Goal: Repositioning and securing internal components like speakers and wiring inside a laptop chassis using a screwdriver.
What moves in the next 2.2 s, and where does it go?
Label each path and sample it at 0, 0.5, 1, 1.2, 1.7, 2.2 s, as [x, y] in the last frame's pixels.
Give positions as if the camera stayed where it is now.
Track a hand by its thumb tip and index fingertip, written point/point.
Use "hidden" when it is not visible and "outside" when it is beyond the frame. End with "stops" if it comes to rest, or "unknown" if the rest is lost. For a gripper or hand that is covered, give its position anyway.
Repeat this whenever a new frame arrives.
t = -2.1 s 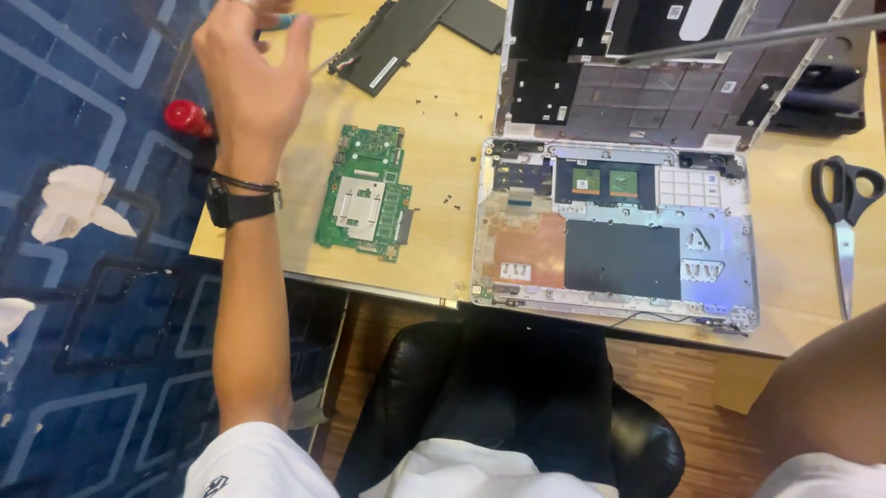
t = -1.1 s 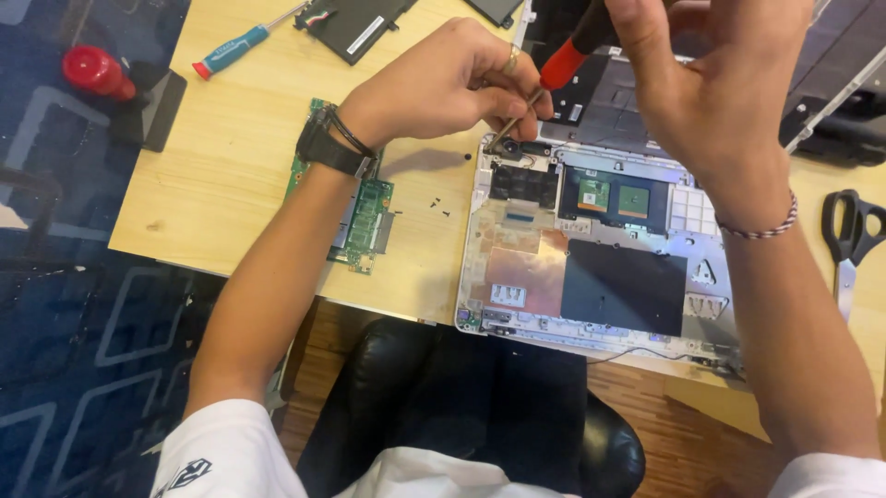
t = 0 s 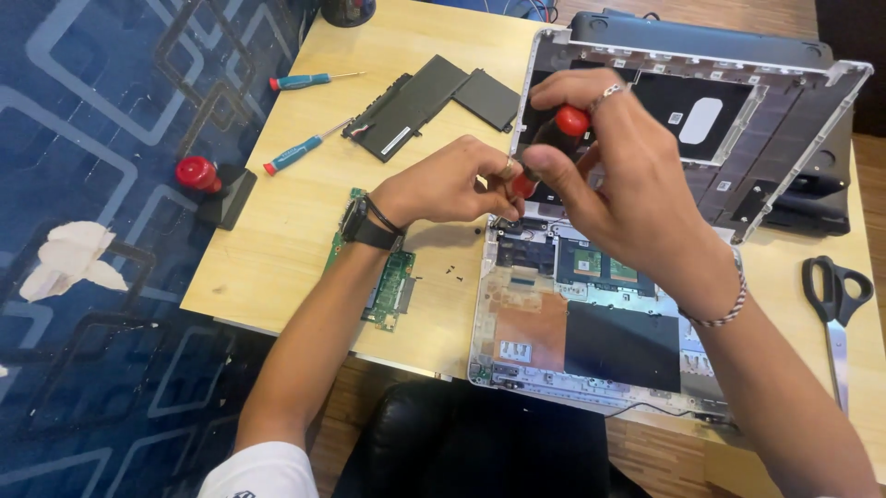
red and black screwdriver: [537, 163] [529, 170] [530, 165] [531, 178] [533, 165] [560, 159]
left hand: [516, 212]/[506, 210] [526, 219]/[496, 206] [519, 211]/[533, 206] [525, 230]/[505, 205] [520, 233]/[492, 214] [499, 229]/[509, 219]
right hand: [532, 153]/[543, 105] [587, 137]/[544, 84] [568, 127]/[546, 90] [515, 168]/[529, 104] [508, 183]/[556, 94] [516, 153]/[571, 97]

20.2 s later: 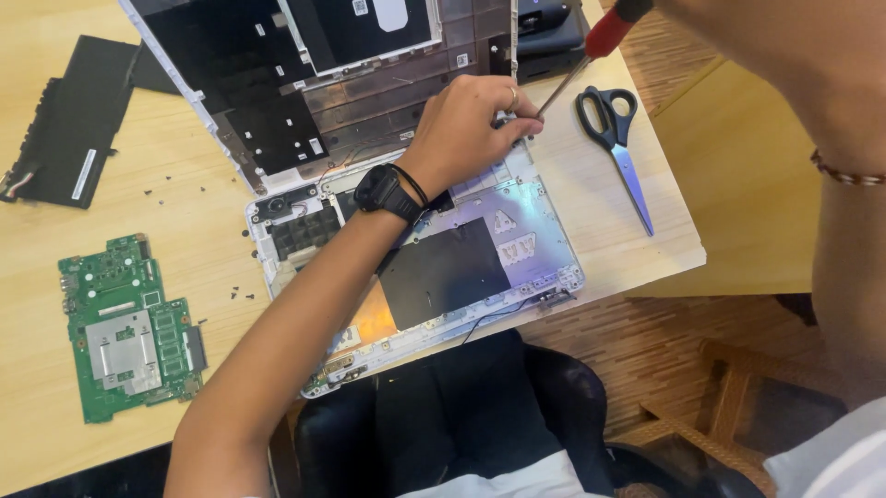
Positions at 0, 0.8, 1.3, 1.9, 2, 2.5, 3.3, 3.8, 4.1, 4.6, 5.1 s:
red and black screwdriver: hidden [567, 154] [595, 185] [596, 168] [596, 165] [596, 151] [501, 250] [436, 203] [453, 218] [406, 226] [418, 230]
small black laptop speaker: [285, 203] [285, 203] [277, 201] [276, 195] [273, 195] [246, 194] [289, 189] [297, 139] [312, 151] [339, 165] [332, 168]
small black laptop speaker: [495, 135] [495, 135] [480, 136] [482, 130] [483, 119] [486, 112] [434, 144] [414, 136] [407, 163] [392, 135] [407, 140]
left hand: [542, 126]/[540, 127] [279, 183]/[276, 182] [274, 216]/[263, 192] [262, 205]/[257, 192] [258, 199]/[257, 193] [224, 178]/[246, 179] [258, 206]/[289, 184] [269, 174]/[302, 128] [276, 175]/[314, 138] [302, 182]/[333, 142] [313, 179]/[334, 150]

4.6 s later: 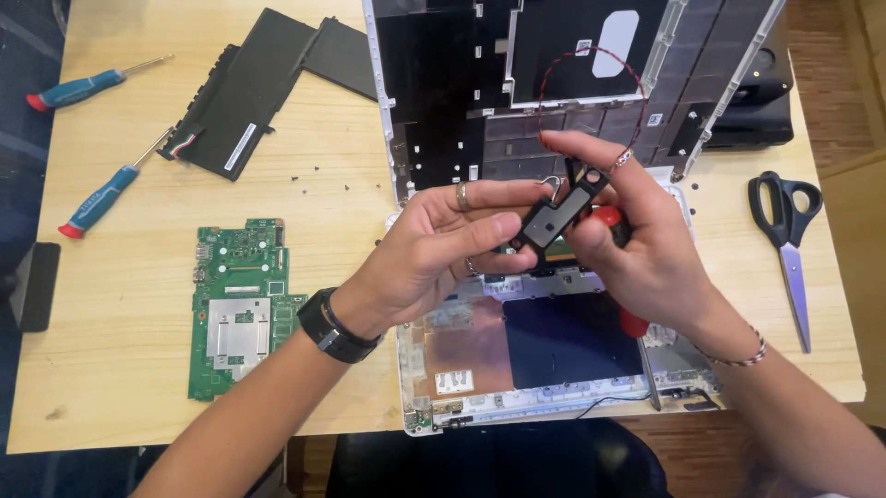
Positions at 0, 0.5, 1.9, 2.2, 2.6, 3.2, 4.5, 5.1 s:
red and black screwdriver: [631, 313] [631, 315] [642, 300] [636, 307] [640, 307] [661, 297] [654, 316] [644, 316]
small black laptop speaker: [551, 219] [540, 219] [550, 227] [556, 236] [553, 249] [546, 230] [523, 236] [521, 231]
small black laptop speaker: [581, 187] [591, 191] [600, 205] [590, 224] [596, 227] [599, 202] [575, 225] [572, 219]
left hand: [512, 229]/[542, 189] [517, 226]/[535, 196] [531, 243]/[540, 203] [534, 247]/[544, 283] [515, 260]/[565, 245] [533, 266]/[547, 216] [520, 245]/[543, 225] [525, 236]/[536, 219]
right hand: [583, 228]/[548, 140] [566, 205]/[533, 183] [592, 215]/[571, 208] [581, 235]/[559, 229] [598, 236]/[579, 238] [638, 205]/[637, 228] [565, 229]/[573, 234] [559, 230]/[563, 226]

